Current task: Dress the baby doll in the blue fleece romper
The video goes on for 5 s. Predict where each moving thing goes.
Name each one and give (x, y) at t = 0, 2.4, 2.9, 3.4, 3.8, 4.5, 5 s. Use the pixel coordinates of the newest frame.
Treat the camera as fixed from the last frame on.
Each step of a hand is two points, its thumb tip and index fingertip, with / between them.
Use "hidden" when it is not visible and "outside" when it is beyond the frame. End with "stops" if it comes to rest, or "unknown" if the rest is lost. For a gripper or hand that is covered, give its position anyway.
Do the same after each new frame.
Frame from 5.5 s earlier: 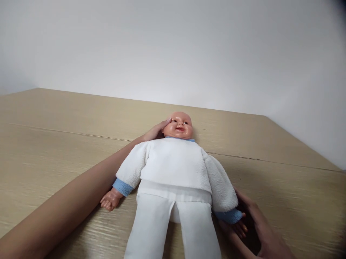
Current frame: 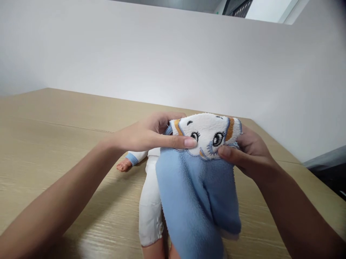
blue fleece romper: (198, 181) (208, 185) (204, 185) outside outside outside outside
left hand: (196, 147)/(204, 135) (194, 175)/(196, 169) (166, 212)/(184, 179) unknown
right hand: (215, 147)/(205, 125) (230, 204)/(190, 170) unknown

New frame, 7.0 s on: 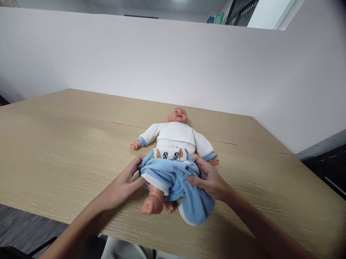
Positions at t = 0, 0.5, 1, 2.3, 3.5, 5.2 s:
blue fleece romper: (176, 178) (181, 181) (182, 182) (184, 183) (182, 177) (190, 202)
right hand: (185, 179)/(183, 163) (199, 171)/(189, 158) (196, 180)/(186, 172) (204, 172)/(193, 172) unknown

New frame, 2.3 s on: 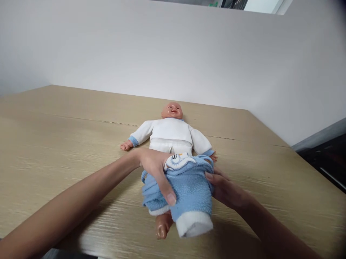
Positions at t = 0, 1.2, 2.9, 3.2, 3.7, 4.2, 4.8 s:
blue fleece romper: (181, 189) (178, 182) (188, 207) (187, 202) (186, 190) (180, 175) (172, 172)
left hand: (162, 214)/(191, 200) (170, 198)/(201, 178) (185, 213)/(189, 180) (188, 210)/(193, 178) (180, 204)/(184, 179) (164, 159)/(158, 160) (156, 144)/(152, 147)

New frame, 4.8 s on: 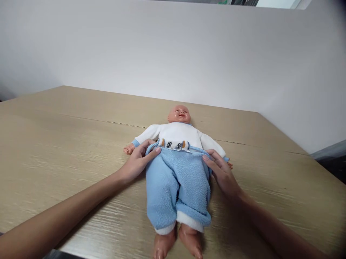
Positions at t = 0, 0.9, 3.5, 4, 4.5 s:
baby doll in white outfit: (177, 147) (177, 147) (180, 155) (179, 152) (177, 152)
blue fleece romper: (178, 178) (177, 170) (179, 173) (177, 171) (175, 169)
left hand: (162, 148)/(158, 151) (166, 138)/(160, 141) (154, 144)/(152, 147) (160, 133)/(158, 139) (157, 135)/(159, 135)
right hand: (202, 155)/(201, 159) (197, 147)/(197, 151) unknown

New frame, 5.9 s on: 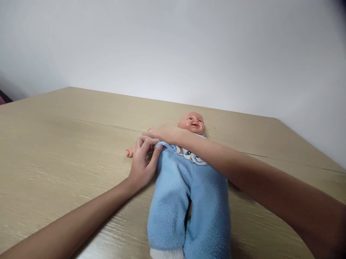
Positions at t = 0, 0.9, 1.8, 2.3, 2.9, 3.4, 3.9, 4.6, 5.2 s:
baby doll in white outfit: (189, 164) (190, 165) (190, 165) (190, 165) (190, 165) (190, 165) (190, 165) (191, 167) (194, 171)
left hand: (159, 145)/(162, 146) (151, 139)/(152, 143) (169, 131)/(165, 136) unknown
right hand: (147, 142)/(147, 142) (164, 143)/(170, 147) (173, 140)/(179, 143) (176, 138)/(182, 140) (181, 133)/(183, 137) (181, 131)/(189, 135) (213, 155)/(214, 148) (250, 172)/(249, 162) (236, 148)/(231, 144)

